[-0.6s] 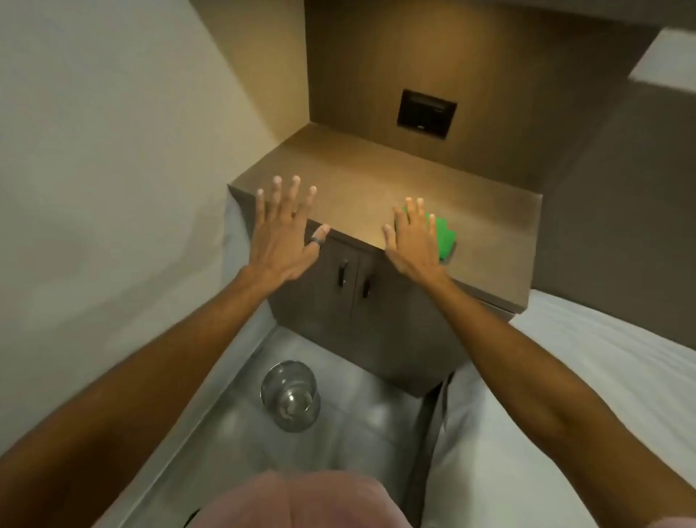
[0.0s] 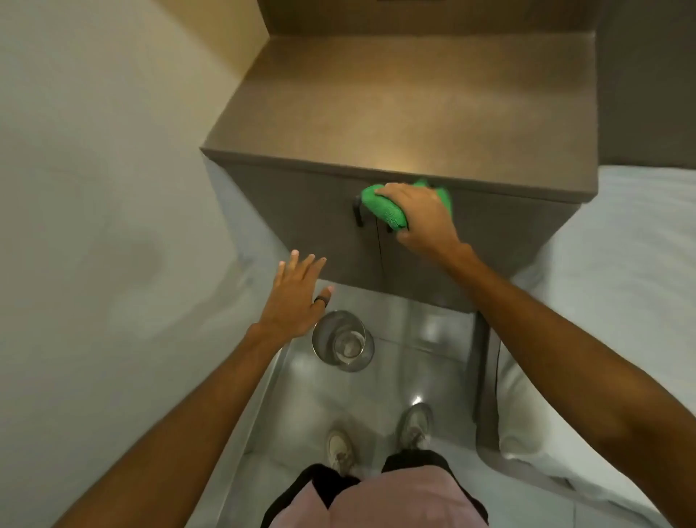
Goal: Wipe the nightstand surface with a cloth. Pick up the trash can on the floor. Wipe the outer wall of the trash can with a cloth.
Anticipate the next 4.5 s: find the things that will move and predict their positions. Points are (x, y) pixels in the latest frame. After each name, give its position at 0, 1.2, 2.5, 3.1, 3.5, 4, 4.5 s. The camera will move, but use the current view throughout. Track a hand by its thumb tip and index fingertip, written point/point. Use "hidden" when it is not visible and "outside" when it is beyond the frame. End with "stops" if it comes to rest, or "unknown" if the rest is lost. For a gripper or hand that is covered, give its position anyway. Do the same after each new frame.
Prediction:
green cloth: (398, 205) (398, 375) (374, 336) (360, 328) (384, 335) (372, 334) (355, 340)
left hand: (330, 285)/(321, 257) (345, 352)/(342, 343) (332, 365)/(330, 355) (335, 370)/(334, 359) (334, 371)/(334, 361) (333, 357)/(329, 336) (328, 371)/(326, 361)
right hand: (399, 232)/(382, 193) (392, 374)/(404, 366) (368, 332)/(373, 328) (351, 320)/(350, 319) (379, 335)/(380, 329) (372, 334)/(373, 328) (354, 345)/(356, 335)

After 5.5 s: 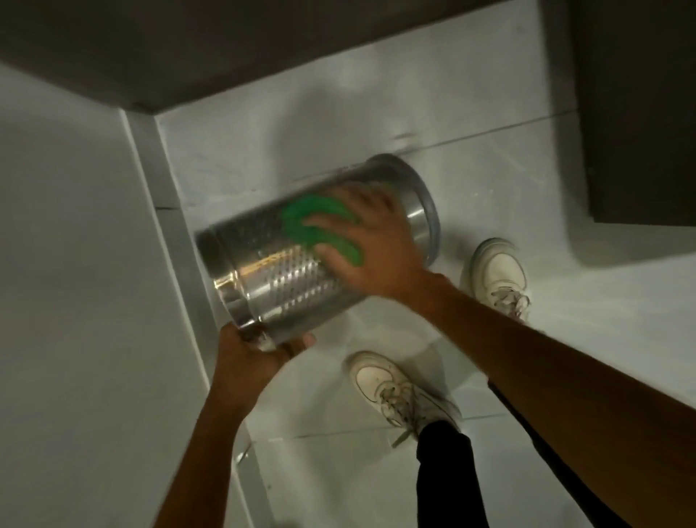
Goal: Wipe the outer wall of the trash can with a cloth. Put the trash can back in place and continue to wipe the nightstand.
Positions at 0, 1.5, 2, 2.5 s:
green cloth: (321, 223) (295, 182) (477, 40) hidden
perforated metal trash can: (318, 250) (317, 251) (288, 201) hidden
left hand: (308, 332)/(292, 303) (348, 309)/(332, 297) (336, 306)/(347, 234) unknown
right hand: (318, 241)/(308, 215) (291, 199)/(281, 168) outside unknown

